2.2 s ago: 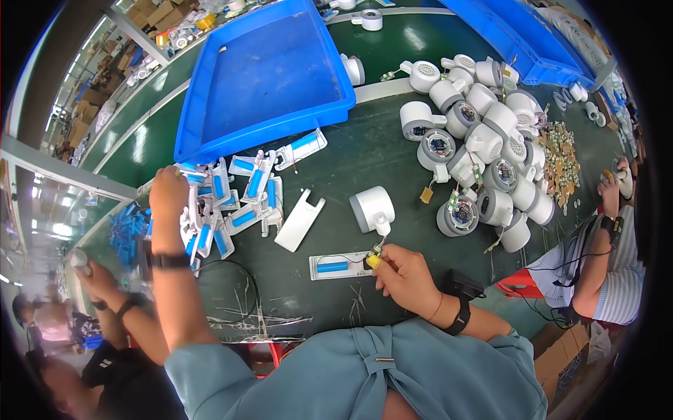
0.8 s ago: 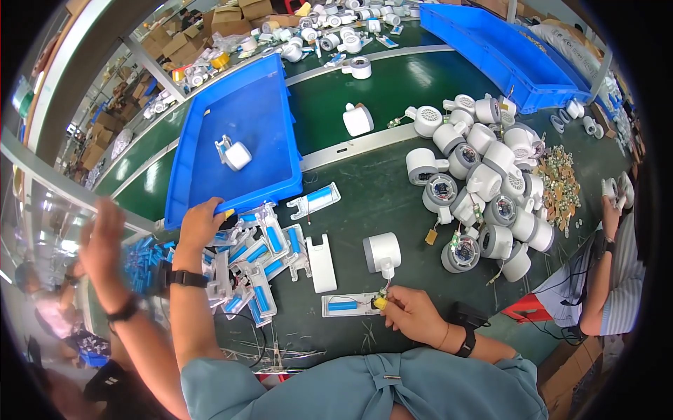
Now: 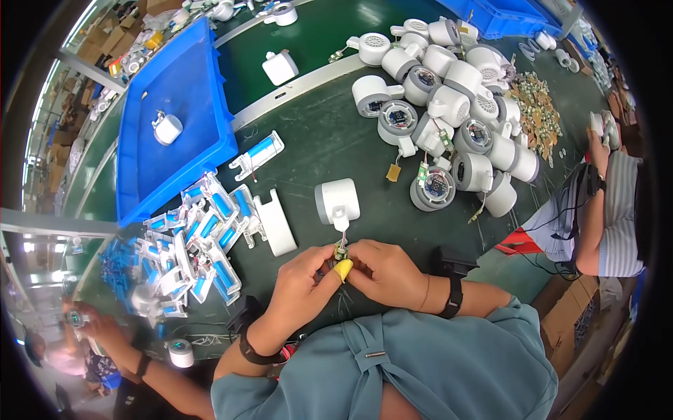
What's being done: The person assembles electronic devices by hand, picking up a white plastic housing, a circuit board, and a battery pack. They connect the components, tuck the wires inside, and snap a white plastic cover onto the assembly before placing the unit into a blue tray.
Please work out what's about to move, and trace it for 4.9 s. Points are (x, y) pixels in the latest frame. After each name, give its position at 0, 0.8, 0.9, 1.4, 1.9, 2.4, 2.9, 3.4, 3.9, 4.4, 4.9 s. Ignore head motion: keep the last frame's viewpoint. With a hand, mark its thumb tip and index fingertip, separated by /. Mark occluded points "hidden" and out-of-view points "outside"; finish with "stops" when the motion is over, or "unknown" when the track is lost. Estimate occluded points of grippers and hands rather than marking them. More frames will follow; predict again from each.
white and grey fan head: (336, 202) (338, 212) (346, 216) (351, 223) (330, 264) (111, 258) hidden hidden hidden hidden hidden
white and grey fan head: (280, 68) (280, 68) (280, 68) (280, 68) (280, 68) (280, 68) (280, 68) (273, 76) (386, 188) stops
white and grey fan head: (284, 15) (284, 15) (284, 15) (284, 15) (284, 15) (284, 15) (284, 15) (284, 15) (233, 36) (231, 76) (310, 279)
white handle shell with blue battery: (324, 271) (303, 279) (300, 280) (301, 283) (333, 325) (123, 291) hidden hidden hidden hidden hidden
left hand: (338, 270)/(338, 248) (348, 276)/(342, 262) (352, 278)/(343, 268) (355, 285)/(349, 272) (318, 312)/(319, 290) (107, 271)/(111, 270) (207, 112)/(203, 82) (262, 105)/(262, 74) (233, 46)/(216, 31) (247, 69)/(238, 59) (315, 268)/(327, 222)
right hand: (349, 270)/(347, 258) (361, 231)/(338, 191) (366, 235)/(345, 192) (368, 242)/(350, 197) (354, 284)/(340, 227) (357, 266)/(335, 246) (350, 262)/(336, 247) (350, 269)/(339, 256) (347, 266)/(338, 236) (341, 266)/(335, 241) (356, 233)/(351, 201)

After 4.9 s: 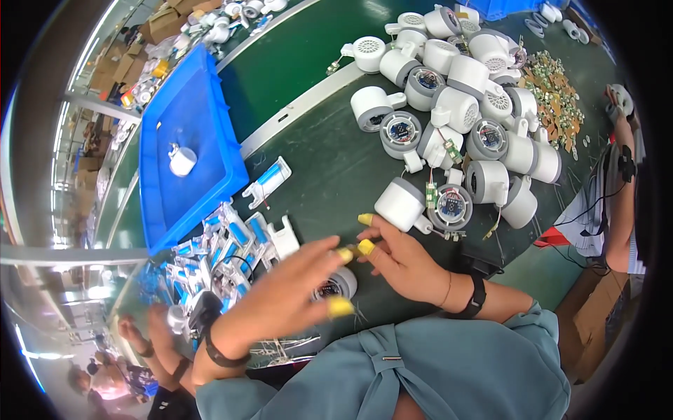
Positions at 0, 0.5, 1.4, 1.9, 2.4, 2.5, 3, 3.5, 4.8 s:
white and grey fan head: (335, 286) (335, 286) (347, 288) (372, 234) (357, 247) (351, 252) (349, 252) (348, 252) (331, 268)
white handle shell with blue battery: (268, 182) (269, 176) (311, 336) (327, 296) (325, 297) (327, 298) (318, 301) (303, 301) (303, 293)
left hand: (327, 291)/(334, 248) (260, 201)/(267, 195) (305, 329)/(312, 317) (335, 302)/(341, 291) (346, 315)/(345, 305) (347, 316)/(346, 306) (340, 320)/(335, 313) (327, 316)/(322, 305) (331, 316)/(325, 299)
right hand: (369, 253)/(364, 220) (375, 288)/(367, 257) (367, 278)/(356, 278) (374, 294)/(367, 296) (371, 312)/(363, 310) (371, 313)/(362, 312) (362, 316)/(356, 313) (353, 308)/(347, 305) (350, 287)/(333, 244)

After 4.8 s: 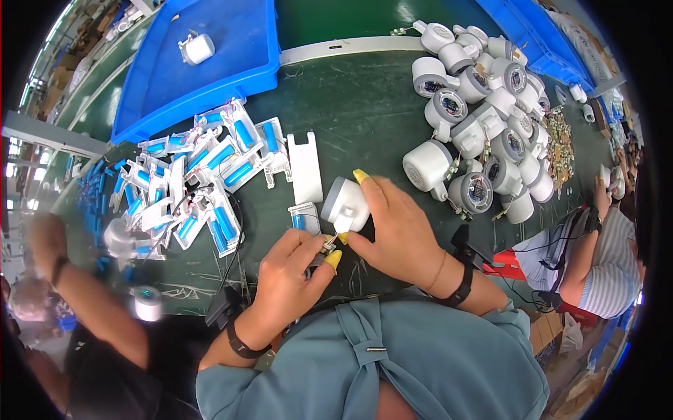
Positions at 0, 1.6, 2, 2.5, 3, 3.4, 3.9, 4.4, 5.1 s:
white and grey fan head: (427, 166) (427, 166) (427, 166) (427, 166) (427, 166) (427, 166) (413, 170) (408, 194) (409, 194)
white and grey fan head: (347, 205) (182, 245) (96, 204) (91, 214) hidden hidden hidden hidden hidden
white handle shell with blue battery: (307, 226) (192, 282) (104, 220) hidden hidden hidden hidden hidden hidden
white handle shell with blue battery: (305, 169) (305, 169) (305, 169) (305, 169) (326, 204) (318, 223) (328, 222) (345, 243) (330, 242)
left hand: (327, 263)/(328, 241) (180, 260)/(182, 246) (94, 207)/(98, 203) (225, 206)/(224, 183) (305, 228)/(325, 200) (313, 246)/(323, 218) (324, 239)/(340, 224) (344, 258)/(354, 242) (352, 261)/(356, 244)
right hand: (357, 234)/(362, 178) (360, 260)/(346, 223) (364, 255)/(351, 223) (361, 254)/(350, 228) (407, 221)/(407, 187) (442, 221)/(452, 186) (421, 237)/(416, 224) (380, 254)/(362, 255) (372, 256)/(369, 256)

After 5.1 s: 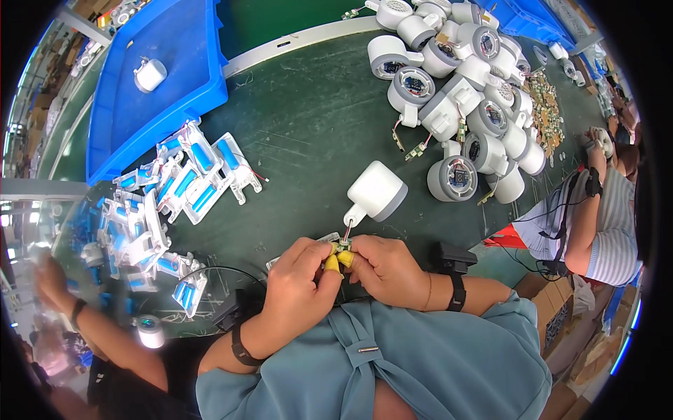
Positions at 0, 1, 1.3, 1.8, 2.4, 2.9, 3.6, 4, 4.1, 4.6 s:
white and grey fan head: (377, 191) (373, 188) (369, 189) (355, 194) (362, 193) (383, 220) (148, 257) (95, 262) stops
white fan head with lit display: (150, 332) (150, 332) (150, 332) (150, 332) (150, 332) (150, 332) (150, 332) (150, 332) (149, 327) (113, 284)
white handle shell with blue battery: (303, 252) (312, 237) (306, 239) (302, 239) (299, 241) (358, 275) (151, 244) (100, 229) stops
left hand: (329, 267)/(331, 250) (331, 256)/(328, 229) (319, 247)/(316, 224) (306, 250)/(312, 229) (316, 252)/(318, 231) (377, 302)/(388, 287) (82, 248)/(84, 238) (129, 304)/(119, 295) (143, 305)/(128, 294) (85, 304)/(86, 298)
right hand: (351, 258)/(348, 259) (373, 251)/(362, 233) (369, 231)/(387, 174) (366, 231)/(385, 174) (373, 234)/(398, 179) (372, 254)/(395, 187) (364, 244)/(359, 198) (369, 244)/(361, 209) (369, 244)/(361, 211) (344, 270)/(325, 252)

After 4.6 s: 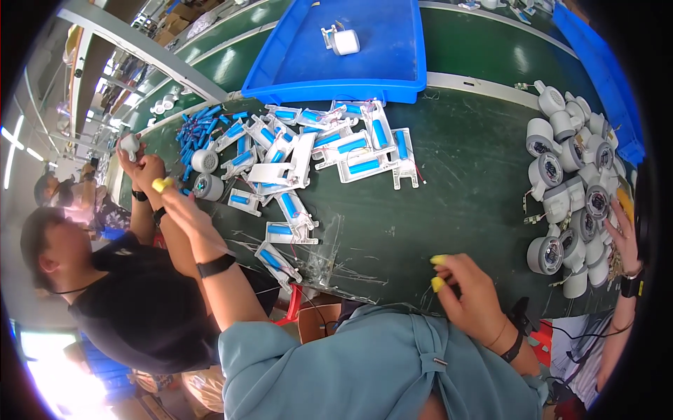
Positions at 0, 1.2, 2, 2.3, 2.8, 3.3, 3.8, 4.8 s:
white and grey fan head: (546, 255) (546, 255) (546, 255) (546, 255) (500, 257) (432, 253) (441, 236) (430, 202)
white handle shell with blue battery: (277, 264) (329, 234) (365, 237) (365, 237) (365, 237) (374, 245) (404, 273) (419, 273)
white handle shell with blue battery: (290, 233) (324, 203) (391, 229) stops
left hand: (168, 185)/(171, 181) (208, 280)/(206, 260) (350, 223)/(348, 198) (353, 217)/(358, 205) (364, 229)/(371, 221) (369, 239)/(376, 229) (402, 259)/(412, 253) (420, 256)/(427, 249)
right hand: (443, 285)/(440, 262) (361, 239)/(354, 231) (499, 296)/(499, 282) (528, 296)/(535, 288) (493, 272)/(532, 242) (480, 263)/(485, 245) (455, 264)/(460, 252) (446, 264)/(433, 267)

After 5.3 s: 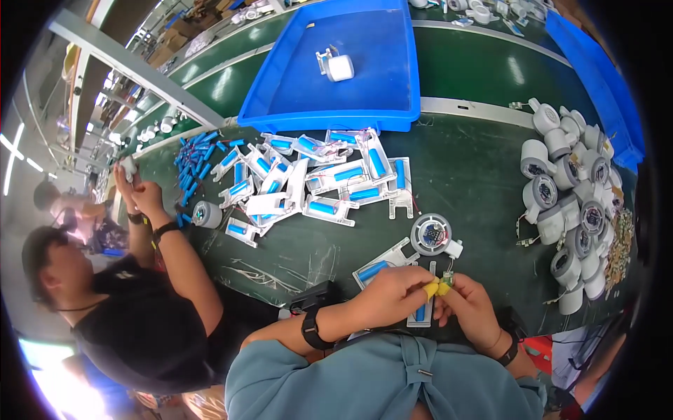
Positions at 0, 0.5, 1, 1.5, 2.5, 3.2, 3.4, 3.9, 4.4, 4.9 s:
white handle shell with blue battery: (421, 304) (415, 297) (415, 300) (409, 296) (411, 297) (413, 305) (410, 301) hidden hidden hidden
left hand: (423, 291)/(432, 281) (414, 285)/(420, 273) (412, 289)/(419, 275) (409, 290)/(419, 276) (415, 282)/(417, 271) (425, 276)/(430, 268) (424, 274)/(426, 262) (429, 270)/(429, 259) (412, 271)/(412, 258) (395, 284)/(395, 273)
right hand: (444, 288)/(437, 294) (437, 288)/(425, 299) (436, 291)/(425, 302) (431, 294)/(422, 303) (430, 288)/(428, 294) (420, 283)/(420, 286) (418, 278)/(417, 282) (422, 271)/(419, 272) (413, 277)/(413, 277) (408, 279)/(406, 280)

